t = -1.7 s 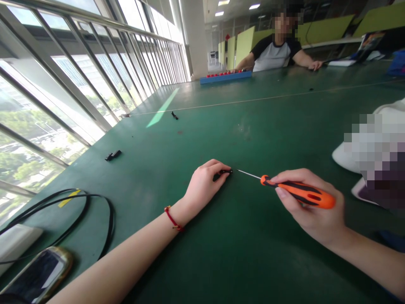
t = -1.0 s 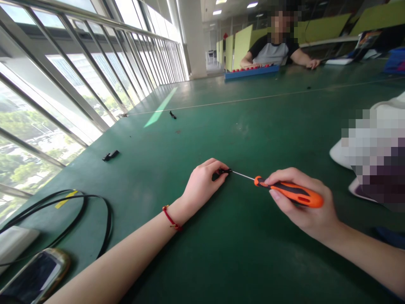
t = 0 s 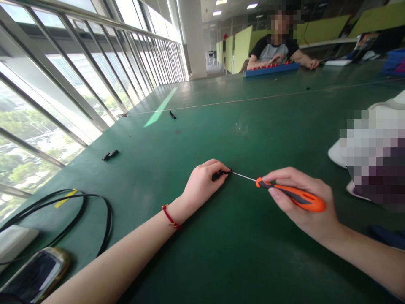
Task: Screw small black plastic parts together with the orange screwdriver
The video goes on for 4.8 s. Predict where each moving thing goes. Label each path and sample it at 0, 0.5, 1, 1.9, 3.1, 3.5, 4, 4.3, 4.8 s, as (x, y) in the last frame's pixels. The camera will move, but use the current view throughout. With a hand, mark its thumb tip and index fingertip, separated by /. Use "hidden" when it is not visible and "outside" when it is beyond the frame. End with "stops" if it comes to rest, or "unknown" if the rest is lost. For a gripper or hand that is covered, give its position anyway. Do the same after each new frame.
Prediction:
orange and black screwdriver: (285, 192) (281, 184) (282, 195) (282, 194) (284, 193) (284, 193) (282, 179) (284, 182) (286, 188)
right hand: (267, 191)/(265, 179) (272, 190)/(273, 174) (270, 194)/(276, 163) (265, 195)/(262, 183) (265, 193)/(261, 184) (267, 190)/(265, 183) (270, 185)/(272, 167) stops

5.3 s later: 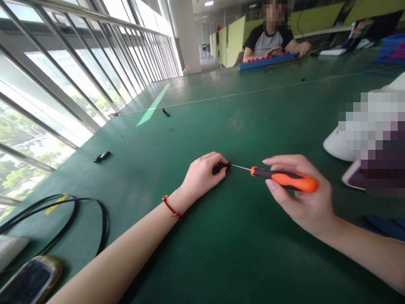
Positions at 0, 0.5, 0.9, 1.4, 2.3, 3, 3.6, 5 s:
orange and black screwdriver: (279, 177) (284, 173) (283, 182) (281, 182) (282, 185) (278, 184) (276, 170) (274, 175)
left hand: (223, 169)/(227, 168) (223, 169)/(227, 168) (224, 169)/(227, 168) (224, 170)/(227, 168) (223, 170)/(227, 168) (223, 167)/(226, 165) (223, 167)/(226, 165) (223, 165)/(224, 159)

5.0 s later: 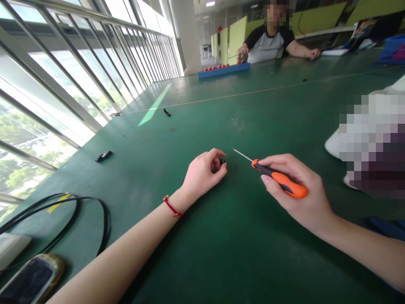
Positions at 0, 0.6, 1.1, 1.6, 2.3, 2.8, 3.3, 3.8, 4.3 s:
right hand: (263, 179)/(261, 169) (264, 182)/(263, 178) unknown

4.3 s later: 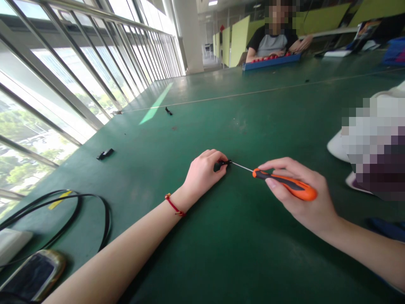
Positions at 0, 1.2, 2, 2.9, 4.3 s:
orange and black screwdriver: (280, 182) (279, 168) (280, 184) (272, 187) (265, 178)
thin black plastic strip: (227, 162) (227, 163) (227, 163) (222, 159) (238, 181)
left hand: (223, 166)/(227, 164) (224, 166)/(227, 165) (224, 165)/(228, 165) (220, 161)/(223, 159) (238, 185)/(240, 182)
right hand: (266, 180)/(264, 168) (269, 181)/(272, 160) (266, 182)/(265, 166) (260, 189)/(253, 186) (252, 186)/(249, 177)

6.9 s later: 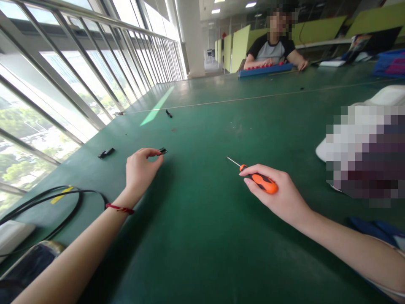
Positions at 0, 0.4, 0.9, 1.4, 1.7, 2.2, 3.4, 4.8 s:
small black plastic block: (161, 152) (131, 157) (132, 161) (132, 161) (132, 161) (132, 161) (132, 161) (217, 160)
thin black plastic strip: (159, 150) (126, 157) (123, 157) (129, 158) (129, 159) (130, 159) (130, 158) (220, 159)
left hand: (163, 157)/(161, 155) (133, 161)/(129, 160) (126, 160)/(123, 160) (129, 162)/(125, 161) (129, 162)/(126, 161) (131, 163)/(127, 161) (132, 162)/(128, 161) (220, 162)/(222, 160)

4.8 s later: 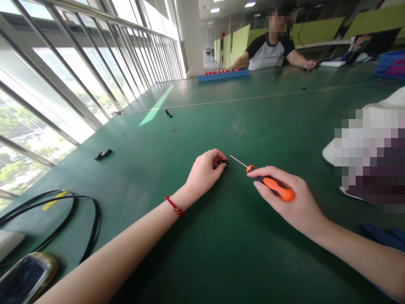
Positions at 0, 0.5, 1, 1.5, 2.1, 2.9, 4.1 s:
orange and black screwdriver: (266, 180) (268, 180) (269, 182) (273, 182) (276, 178) stops
right hand: (255, 184)/(249, 181) (257, 185)/(251, 178) (260, 186)/(253, 180) (263, 184)/(256, 182) (266, 179)/(259, 179) stops

